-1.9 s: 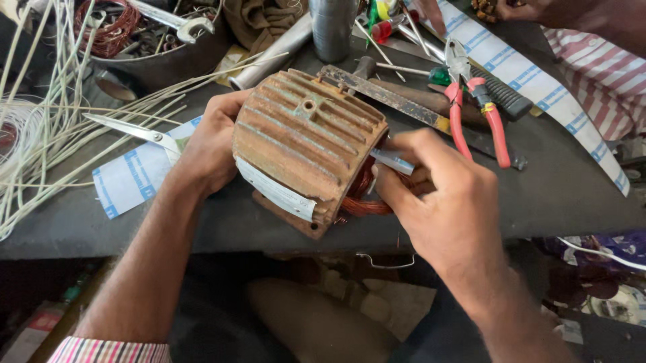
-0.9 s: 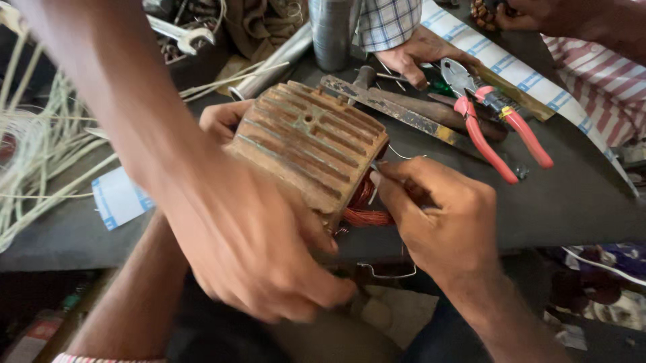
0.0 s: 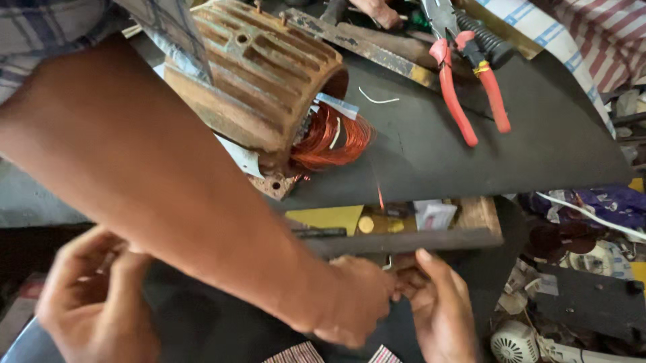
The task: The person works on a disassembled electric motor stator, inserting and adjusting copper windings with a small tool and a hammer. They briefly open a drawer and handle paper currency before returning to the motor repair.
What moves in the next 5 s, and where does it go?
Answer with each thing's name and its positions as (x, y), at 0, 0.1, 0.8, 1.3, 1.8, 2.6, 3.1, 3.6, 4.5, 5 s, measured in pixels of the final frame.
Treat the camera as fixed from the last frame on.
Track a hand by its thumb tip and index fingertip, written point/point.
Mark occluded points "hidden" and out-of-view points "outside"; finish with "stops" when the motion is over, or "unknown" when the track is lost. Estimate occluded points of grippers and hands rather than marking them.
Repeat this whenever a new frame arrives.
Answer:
wooden drawer with wire handle: (384, 224) (384, 224) (370, 265) (369, 271) (369, 272) (376, 273) (377, 271) (374, 271) stops
folded purple and cream 100-rupee note: hidden hidden hidden hidden hidden hidden hidden (274, 226) (274, 229) (329, 235)
yellow paper sheet: (325, 219) (325, 219) (325, 219) (325, 219) (345, 260) (347, 257) (366, 252) (351, 276) (361, 272) (361, 272)
left hand: (141, 245)/(128, 231) (168, 235)/(157, 221) (287, 362)/(298, 322) (244, 319)/(205, 265) (257, 302)/(236, 257) (252, 300)/(227, 249) (258, 305)/(251, 282) (256, 303)/(240, 276) (264, 331)/(228, 321) (248, 337)/(219, 300)
right hand: (429, 263)/(411, 264) (429, 284)/(419, 297) (423, 318)/(430, 290) (415, 277)/(402, 253) (355, 285)/(322, 231) (354, 263)/(329, 241) (320, 277)/(329, 266) (325, 251)/(325, 230) (286, 240)/(285, 211) (348, 242)/(352, 235)

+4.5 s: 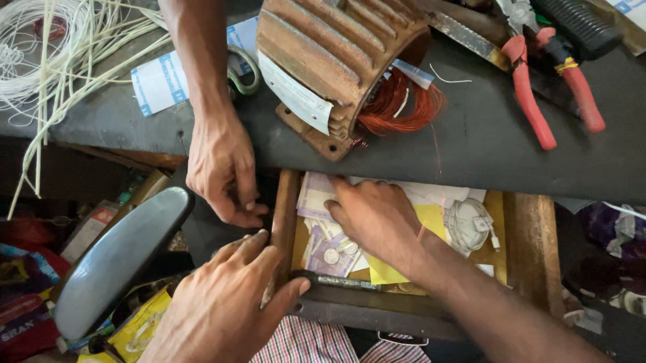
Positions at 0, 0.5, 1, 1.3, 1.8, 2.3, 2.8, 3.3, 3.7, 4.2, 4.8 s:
folded purple and cream 100-rupee note: (321, 197) (375, 211) (350, 167) (278, 145) (189, 106) (222, 165) (236, 193) (209, 206) (195, 210) (292, 232) (312, 263)
yellow paper sheet: (406, 247) (406, 247) (406, 247) (406, 247) (406, 247) (406, 247) (419, 263) (423, 262) (423, 260) (423, 262) (421, 254)
left hand: (298, 286)/(266, 271) (284, 287)/(262, 250) (295, 269)/(284, 241) (268, 186)/(269, 181) (198, 140)/(196, 144) (222, 200)/(224, 203) (235, 230)/(230, 229) (216, 244)/(203, 227) (202, 250)/(191, 236) (270, 273)/(263, 264) (293, 296)/(287, 282)
right hand: (330, 209)/(333, 182) (392, 222)/(396, 217) (377, 186)/(363, 186) (349, 211)/(340, 197) (444, 250)/(448, 214) (412, 244)/(410, 223) (401, 254)/(397, 229) (403, 220)/(397, 203) (412, 212)/(399, 197) stops

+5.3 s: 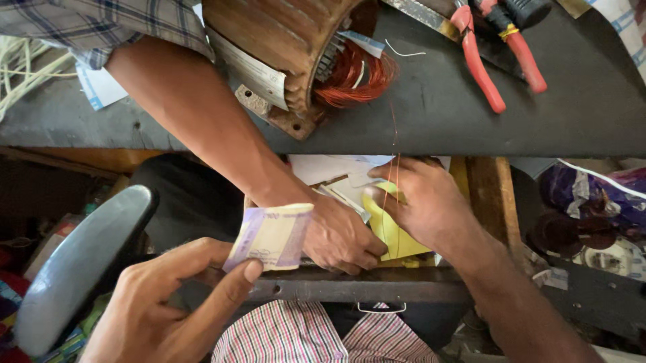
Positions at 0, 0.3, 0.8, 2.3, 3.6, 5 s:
folded purple and cream 100-rupee note: (271, 237) (268, 235) (304, 228) hidden hidden (311, 218)
purple 100-rupee note: hidden hidden hidden (312, 225) (340, 197) (345, 232)
yellow paper sheet: (396, 226) (396, 225) (391, 228) (408, 239) stops
left hand: (251, 275)/(245, 266) (248, 273)/(246, 261) (291, 244)/(281, 230) (269, 314)/(259, 296) (339, 237)/(337, 225) (303, 215)/(310, 195)
right hand: (371, 191)/(374, 174) (369, 192)/(377, 176) (369, 191)/(373, 177) (352, 202)/(338, 185) (373, 192)/(357, 179) (362, 226)/(343, 201)

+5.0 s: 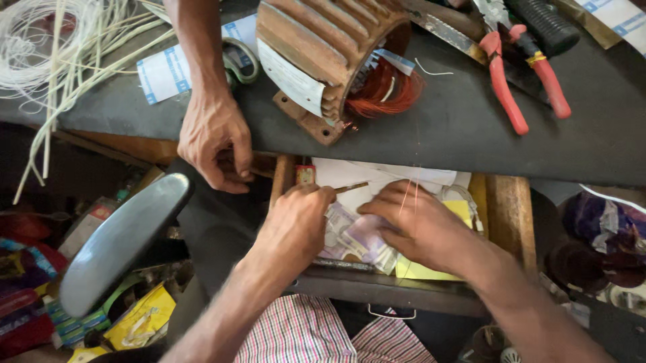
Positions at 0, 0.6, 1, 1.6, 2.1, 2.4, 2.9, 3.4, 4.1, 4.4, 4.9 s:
wooden drawer with wire handle: (399, 234) (399, 234) (399, 234) (399, 234) (402, 212) (397, 172) (395, 165) stops
folded purple and cream 100-rupee note: (331, 224) (325, 211) (229, 100) (153, 97) (191, 96) (191, 96) hidden hidden hidden hidden hidden
purple 100-rupee note: (367, 237) (370, 236) (337, 216) (338, 191) (338, 191) hidden hidden hidden hidden hidden hidden
small blue-white insulation strip: (396, 61) (396, 61) (396, 61) (396, 61) (396, 61) (396, 61) (396, 61) (398, 65) (403, 63) (406, 62) (412, 67)
left hand: (324, 220)/(333, 202) (317, 210)/(316, 195) (211, 100)/(210, 126) (134, 99)/(124, 109) (123, 76)/(125, 99) (177, 92)/(178, 104) (285, 13)/(289, 3) (301, 25)/(306, 33) (308, 27)/(319, 15) (308, 31)/(315, 23) (297, 30)/(303, 23)
right hand: (380, 235)/(364, 210) (379, 235)/(364, 202) (346, 216)/(334, 189) (449, 266)/(461, 241) (436, 259)/(447, 260) (439, 170)/(457, 149) (372, 74)/(418, 31) (382, 82)/(418, 30) (391, 69)/(406, 63) (375, 59)/(428, 24) (378, 55)/(395, 10)

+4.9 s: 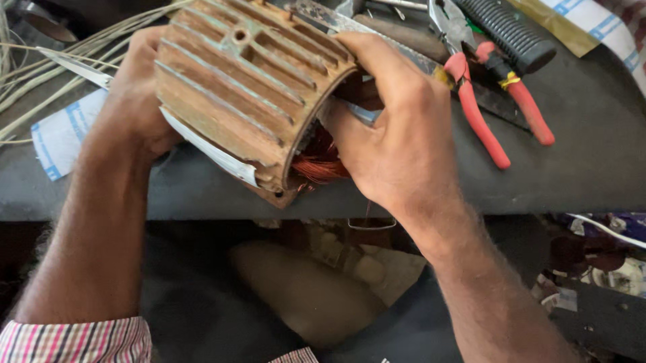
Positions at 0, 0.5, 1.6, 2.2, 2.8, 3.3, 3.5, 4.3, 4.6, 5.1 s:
rusty finned motor stator with copper windings: (256, 93) (255, 92) (258, 89) (232, 92) (201, 96) (192, 81) (189, 81) (201, 87) (211, 84) (207, 89)
small blue-white insulation strip: (361, 113) (350, 105) (344, 105) (358, 112) (344, 114) (340, 112) (338, 111) (333, 108) stops
left hand: (225, 62)/(232, 52) (234, 63)/(238, 53) (222, 54)/(234, 45) (210, 62)/(215, 37) (173, 64)/(173, 48) (157, 39)/(158, 35) (156, 26)/(160, 29) (173, 53)/(166, 41) (195, 64)/(201, 54) (193, 59)/(199, 53)
right hand: (320, 95)/(332, 41) (338, 111)/(359, 71) (335, 111)/(376, 67) (343, 123)/(368, 90) (336, 123)/(339, 94) (327, 117)/(331, 85) (322, 119)/(326, 85) (320, 119)/(327, 85) (320, 119)/(322, 82) (317, 121)/(321, 88)

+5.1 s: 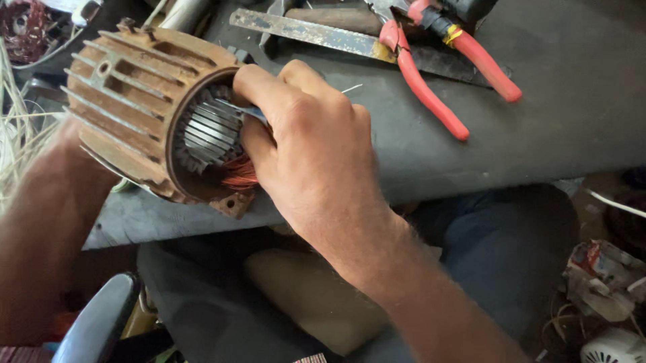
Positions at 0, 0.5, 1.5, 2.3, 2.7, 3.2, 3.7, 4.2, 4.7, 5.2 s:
rusty finned motor stator with copper windings: (165, 115) (192, 119) (206, 115) (209, 111) (206, 113) (214, 111) (209, 112) (212, 110) stops
small blue-white insulation strip: (244, 109) hidden hidden (268, 105) (263, 108) (265, 105) (266, 102) (255, 101) hidden hidden
left hand: (171, 90)/(178, 83) (197, 93)/(204, 74) (183, 83)/(200, 60) (185, 80)/(196, 59) (194, 85)/(203, 72) (194, 80)/(203, 71) (193, 84)/(203, 74) (193, 78)/(204, 73) (186, 80)/(194, 40) (194, 79)/(208, 57)
right hand: (251, 124)/(241, 92) (275, 138)/(262, 106) (269, 115)/(266, 103) (272, 116)/(271, 90) (275, 133)/(269, 99) (263, 100)/(274, 93) (282, 120)/(276, 89) (273, 113)/(272, 99) (274, 104)/(273, 98) (285, 121)/(286, 93)

